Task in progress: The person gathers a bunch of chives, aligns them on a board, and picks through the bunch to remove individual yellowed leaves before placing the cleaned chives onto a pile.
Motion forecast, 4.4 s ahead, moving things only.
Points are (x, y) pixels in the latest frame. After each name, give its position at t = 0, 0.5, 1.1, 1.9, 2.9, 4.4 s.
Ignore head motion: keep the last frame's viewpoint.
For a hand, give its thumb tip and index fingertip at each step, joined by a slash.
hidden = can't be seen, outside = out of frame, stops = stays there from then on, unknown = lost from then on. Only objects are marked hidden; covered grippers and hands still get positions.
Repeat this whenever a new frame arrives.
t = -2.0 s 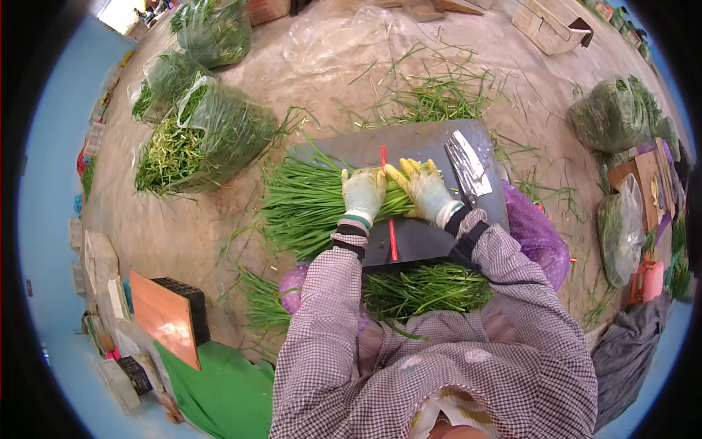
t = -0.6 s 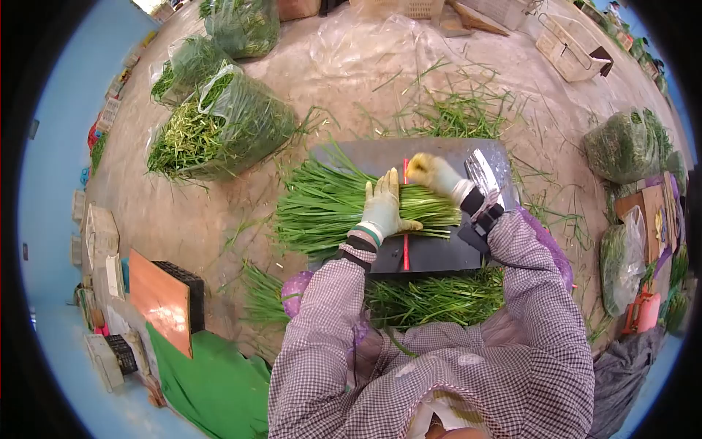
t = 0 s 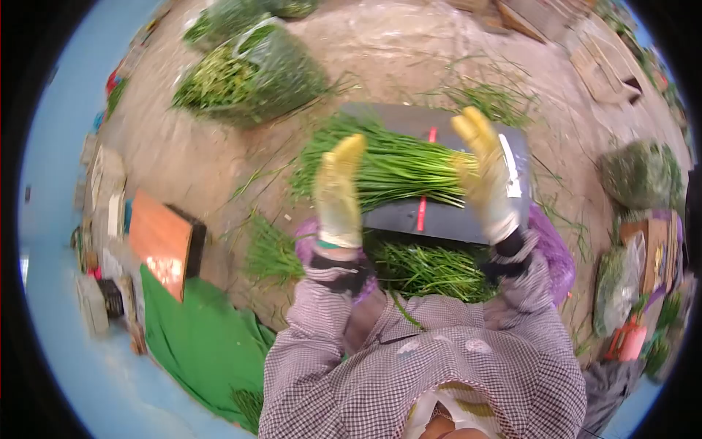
small bunch of green chives: (273, 251) (273, 251) (265, 261) (177, 295) (472, 199) (550, 352)
left hand: (330, 156)/(353, 140) (271, 289)/(279, 283) (298, 266)/(295, 268) (226, 305)/(229, 294) (461, 266)/(458, 238) (513, 324)/(532, 288)
right hand: (451, 161)/(460, 122) (432, 179)/(426, 172) (412, 199)/(406, 195) (277, 278)/(250, 270) (592, 333)/(599, 313) (549, 320)/(549, 303)

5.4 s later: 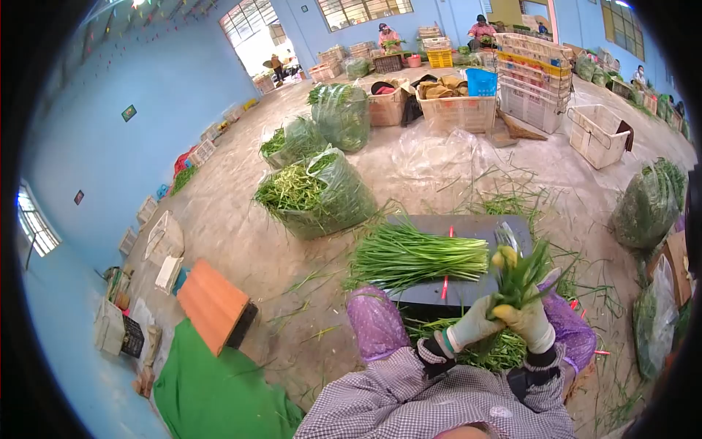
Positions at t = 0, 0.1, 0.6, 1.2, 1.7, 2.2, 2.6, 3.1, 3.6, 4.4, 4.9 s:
small bunch of green chives: (511, 294) (481, 284) (406, 298) (375, 291) (375, 297) (386, 294) (361, 297) (379, 294) (370, 295) (390, 296) (389, 295)
left hand: (511, 325)/(514, 296) (497, 298)/(495, 276) (358, 260)/(364, 258) (322, 270)/(330, 266) (330, 279)/(337, 275) (355, 280)/(365, 275) (314, 288)/(323, 279) (331, 281)/(340, 273) (321, 287)/(329, 279) (342, 285)/(352, 277) (343, 286)/(352, 280)
right hand: (495, 304)/(507, 260) (495, 292)/(494, 263) (484, 317)/(459, 312) (503, 307)/(495, 306) (471, 305)/(465, 306) (434, 296)/(428, 306) (521, 288)/(513, 293) (458, 311)/(467, 289) (477, 338)/(488, 331) (450, 286)/(442, 284) (439, 283)/(436, 285)

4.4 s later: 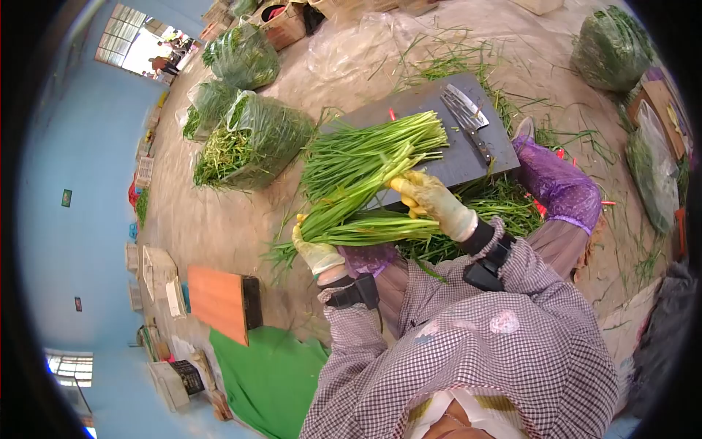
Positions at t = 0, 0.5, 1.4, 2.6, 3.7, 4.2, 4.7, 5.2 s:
small bunch of green chives: (349, 214) (348, 214) (337, 220) (343, 237) (337, 232) (340, 238) (335, 234) (330, 243)
left hand: (295, 228)/(301, 213) (296, 228)/(302, 217) (289, 236)/(293, 226) (281, 231)/(287, 227) (296, 220)/(302, 214) (286, 236)/(291, 228) (290, 229)/(294, 216) (275, 245)/(280, 243)
right hand: (399, 184)/(390, 184) (388, 183)/(386, 186) (442, 161)/(431, 170) (426, 189)/(422, 193) (381, 237)/(375, 221) (396, 194)/(390, 188) (392, 181)/(383, 178) (498, 126)/(485, 130)

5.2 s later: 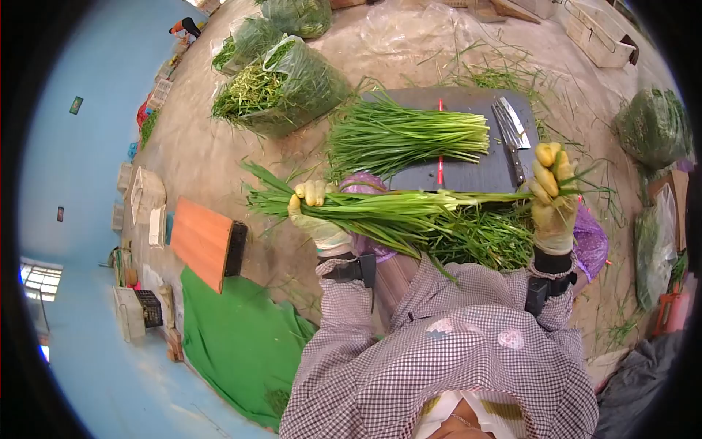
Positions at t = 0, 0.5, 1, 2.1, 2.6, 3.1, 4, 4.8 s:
left hand: (296, 197)/(302, 196) (283, 207)/(289, 215) (301, 187)/(308, 193) (305, 198)/(313, 186) (305, 201)/(309, 188) (294, 209)/(299, 192) (297, 207)/(302, 192) (300, 212)/(305, 208)
right hand: (568, 157)/(555, 156) (617, 194)/(608, 185) (430, 219)/(423, 209) (401, 205)/(399, 198) (403, 230)/(408, 223) (453, 176)/(446, 176) (439, 188)/(437, 187) (446, 192)/(433, 201)

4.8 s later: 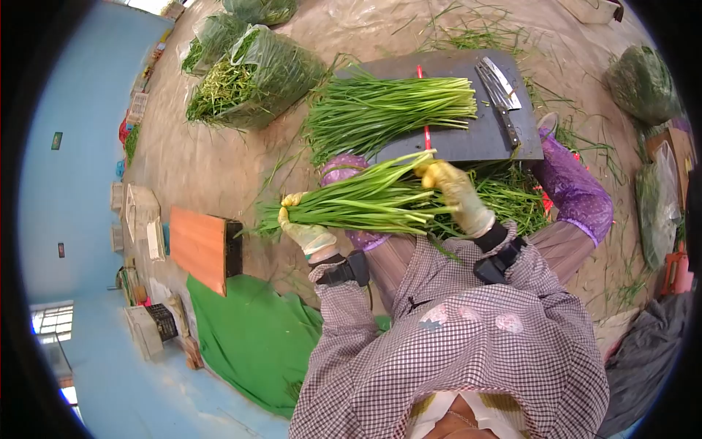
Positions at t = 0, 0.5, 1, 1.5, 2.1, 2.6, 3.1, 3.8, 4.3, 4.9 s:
left hand: (283, 208)/(288, 203) (286, 204)/(291, 200) (285, 212)/(288, 202) (289, 199)/(292, 187) (292, 200)/(294, 190) (290, 204)/(293, 194) (290, 201)/(294, 192) (282, 200)/(284, 192) (286, 204)/(290, 200) (286, 203)/(289, 198)
right hand: (434, 168)/(421, 178) (420, 196)/(420, 174) (485, 183)/(477, 182) (388, 180)/(386, 174) (408, 164)/(406, 152) (431, 149)/(427, 154) (405, 188)/(407, 176) (419, 193)/(426, 189) (444, 183)/(451, 182) (420, 194)/(410, 196)

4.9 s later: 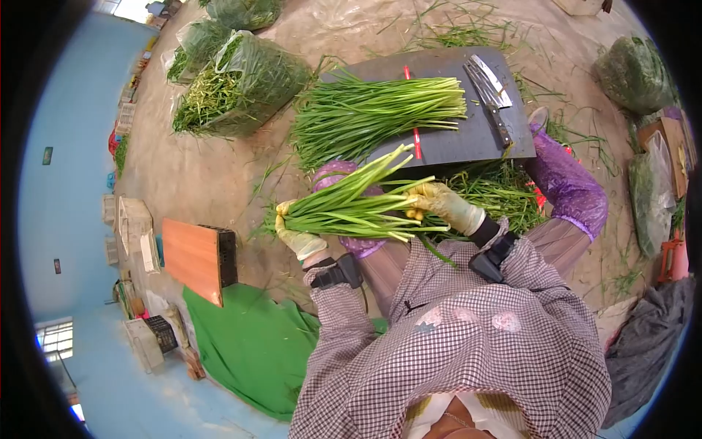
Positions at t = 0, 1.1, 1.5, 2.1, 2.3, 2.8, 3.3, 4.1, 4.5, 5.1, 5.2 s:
small bunch of green chives: (338, 207) (340, 198) (336, 196) (335, 196) (339, 193) (334, 195) (321, 202) (313, 208) (322, 202) stops
left hand: (276, 214)/(279, 209) (292, 218)/(292, 209) (291, 217)/(293, 211) (288, 221)/(284, 214) (295, 218)/(294, 210) (281, 225)/(281, 215) (273, 227)/(276, 215) (264, 225)/(269, 220) (268, 224)/(272, 219) stops
right hand: (411, 201)/(401, 202) (477, 202)/(486, 193) (400, 179)/(393, 179) (474, 127)/(460, 139) (459, 167)/(452, 156) (467, 186)/(464, 182) (364, 220)/(356, 210) (362, 199)/(361, 191) (405, 158)/(396, 162) (472, 221)/(474, 206) (412, 222)/(405, 209)

